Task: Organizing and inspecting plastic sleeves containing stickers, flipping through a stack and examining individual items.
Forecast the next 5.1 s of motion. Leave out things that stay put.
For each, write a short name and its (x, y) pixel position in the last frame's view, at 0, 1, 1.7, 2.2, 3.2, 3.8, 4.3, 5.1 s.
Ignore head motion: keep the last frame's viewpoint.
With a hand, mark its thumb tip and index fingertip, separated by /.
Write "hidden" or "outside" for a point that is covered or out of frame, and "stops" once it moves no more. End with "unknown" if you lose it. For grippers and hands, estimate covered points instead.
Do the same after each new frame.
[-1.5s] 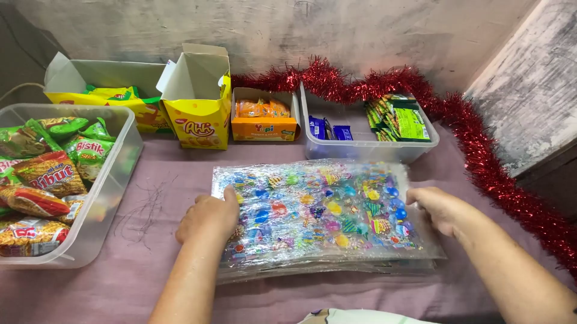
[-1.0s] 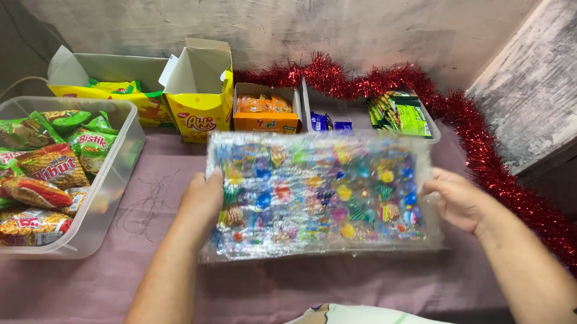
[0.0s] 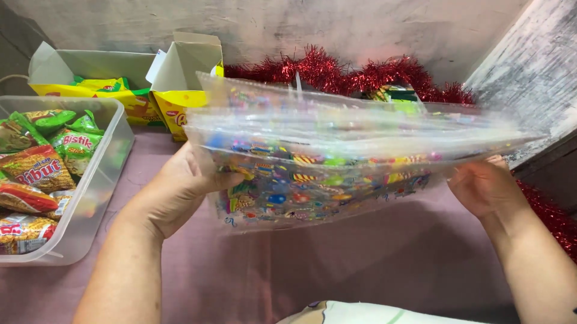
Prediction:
stack of clear balloon-print plastic sleeves: (343, 155) (334, 159) (332, 155) (320, 202) (319, 206) (319, 206) (324, 203) (332, 198)
left hand: (243, 178)/(246, 132) (237, 184)/(217, 173) (230, 181)/(221, 172) (237, 214)/(227, 224) (269, 187)/(266, 171) (201, 165)/(207, 159) (226, 197)/(211, 201) (200, 195)/(222, 184)
right hand: (452, 174)/(447, 142) (417, 175)/(418, 159) (420, 177)/(423, 170) (414, 206)/(408, 204) (344, 181)/(349, 167) (427, 177)/(430, 168) (414, 200)/(412, 207) (460, 179)/(443, 173)

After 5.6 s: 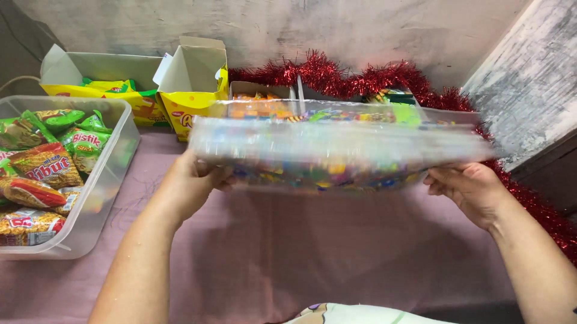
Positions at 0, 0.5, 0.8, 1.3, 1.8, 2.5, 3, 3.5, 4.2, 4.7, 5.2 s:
stack of clear balloon-print plastic sleeves: (335, 149) (330, 152) (328, 152) (326, 162) (326, 153) (324, 156) (328, 148) (322, 157) (320, 184) (320, 189) (326, 173)
left hand: (226, 171)/(229, 161) (226, 170)/(224, 145) (230, 176)/(227, 150) (232, 181)/(225, 145) (238, 172)/(225, 142) (233, 179)/(229, 154) (228, 172)/(220, 157) (218, 181)/(224, 161) (225, 191)/(218, 175) (228, 197)/(221, 173) (218, 158)/(213, 146)
right hand: (432, 173)/(430, 167) (432, 165)/(432, 155) (429, 170)/(430, 146) (419, 174)/(417, 155) (422, 168)/(419, 149) (411, 178)/(410, 157) (415, 170)/(412, 162) (412, 171)/(413, 152) (408, 186)/(401, 181) (404, 191)/(401, 186) (430, 167)/(416, 175)

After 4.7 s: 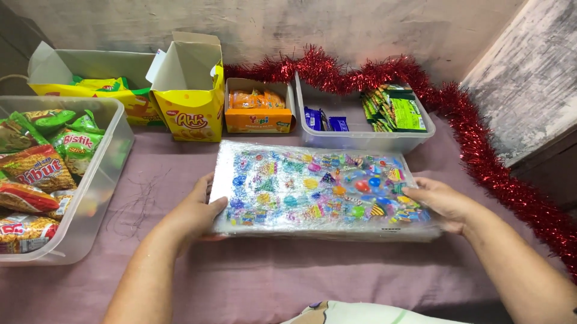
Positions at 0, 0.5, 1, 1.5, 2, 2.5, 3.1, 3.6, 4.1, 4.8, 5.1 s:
stack of clear balloon-print plastic sleeves: (319, 190) (326, 174) (323, 200) (323, 189) (343, 173) (320, 194) (322, 196) (316, 201) stops
left hand: (226, 199)/(218, 174) (214, 160)/(209, 147) (225, 192)/(233, 198) (221, 198)/(224, 178) (219, 181)/(214, 157) (221, 195)/(214, 188) (227, 191)/(203, 184) (294, 196)/(294, 165) (292, 201)/(292, 171) (293, 219)/(283, 169) (291, 226)/(283, 167)
right hand: (404, 191)/(401, 185) (431, 166)/(416, 174) (411, 195)/(406, 195) (424, 194)/(414, 166) (442, 176)/(432, 141) (408, 191)/(406, 182) (404, 191)/(403, 175) (317, 181)/(312, 160) (302, 193)/(297, 171) (306, 190)/(307, 164) (302, 199)/(306, 167)

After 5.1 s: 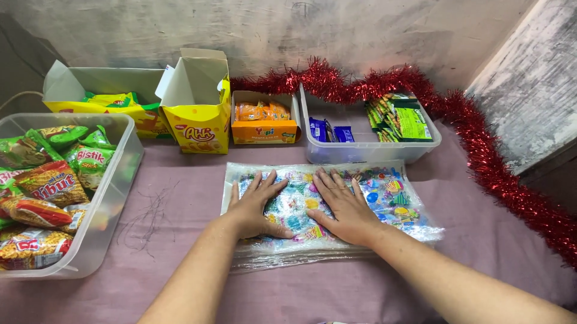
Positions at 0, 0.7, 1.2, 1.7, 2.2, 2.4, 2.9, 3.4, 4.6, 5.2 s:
left hand: (297, 239)/(288, 179) (298, 238)/(286, 180) (281, 192)/(267, 176) (276, 195)/(265, 175) (277, 194)/(263, 174) (276, 195)/(263, 173) (275, 194)/(262, 172) (271, 193)/(258, 169) (245, 191)/(218, 178) (230, 195)/(220, 187)
right hand: (307, 211)/(311, 178) (359, 196)/(356, 175) (375, 193)/(372, 172) (365, 192)/(374, 171) (365, 193)/(383, 173) (365, 192)/(383, 173) (365, 191)/(383, 172) (364, 192)/(382, 170) (408, 192)/(413, 191) (421, 192)/(423, 188)

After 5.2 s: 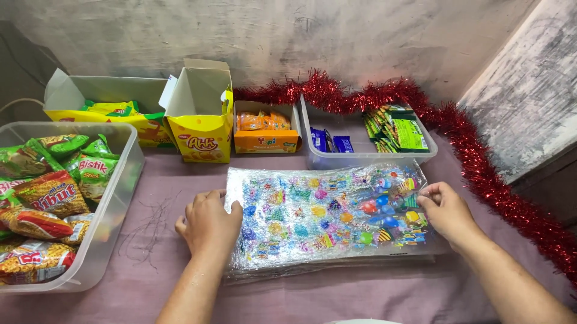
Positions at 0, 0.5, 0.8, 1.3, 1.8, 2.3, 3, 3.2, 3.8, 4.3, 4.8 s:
single clear balloon-print plastic sleeve: (328, 214) (344, 201) (356, 178) (305, 102) (306, 126) (299, 127) (300, 130) (303, 130) (299, 133) (302, 142) (312, 142)
left hand: (234, 204)/(223, 196) (276, 187)/(251, 160) (277, 174)/(277, 179) (266, 155)/(268, 162) (272, 160)/(272, 171) (266, 157)/(265, 170) (269, 159)/(262, 167) (283, 165)/(264, 163) (311, 196)/(275, 165) (279, 187)/(282, 193) (276, 180)/(273, 187)
right hand: (419, 200)/(421, 196) (447, 173)/(438, 149) (468, 127)/(463, 98) (364, 208)/(373, 139) (349, 220)/(352, 161) (352, 195)/(345, 173) (355, 188)/(342, 184) (357, 195)/(345, 186) (357, 175)/(348, 181) (356, 169)/(349, 176) (356, 173)/(360, 185)

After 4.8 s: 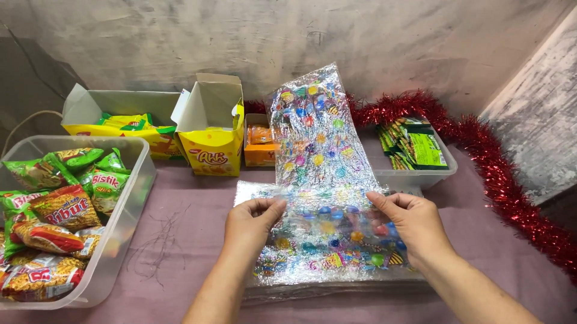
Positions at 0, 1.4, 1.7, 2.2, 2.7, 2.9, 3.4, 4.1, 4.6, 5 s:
single clear balloon-print plastic sleeve: (323, 162) (323, 154) (320, 157) (320, 155) (324, 143) (324, 142) (333, 145) (330, 147) (327, 146) (325, 149)
left hand: (284, 202)/(281, 208) (301, 206)/(292, 181) (290, 205)/(288, 189) (282, 210)/(284, 183) (280, 188)/(279, 170) (279, 183)/(278, 170) (294, 199)/(295, 192) (305, 206)/(299, 193) (289, 186)/(266, 179) (269, 194)/(264, 187)
right hand: (369, 196)/(373, 209) (381, 197)/(374, 178) (378, 212)/(366, 176) (379, 204)/(369, 179) (385, 190)/(378, 166) (385, 186)/(380, 168) (400, 186)/(389, 174) (387, 200)/(380, 182) (383, 196)/(377, 184) (375, 204)/(368, 191)

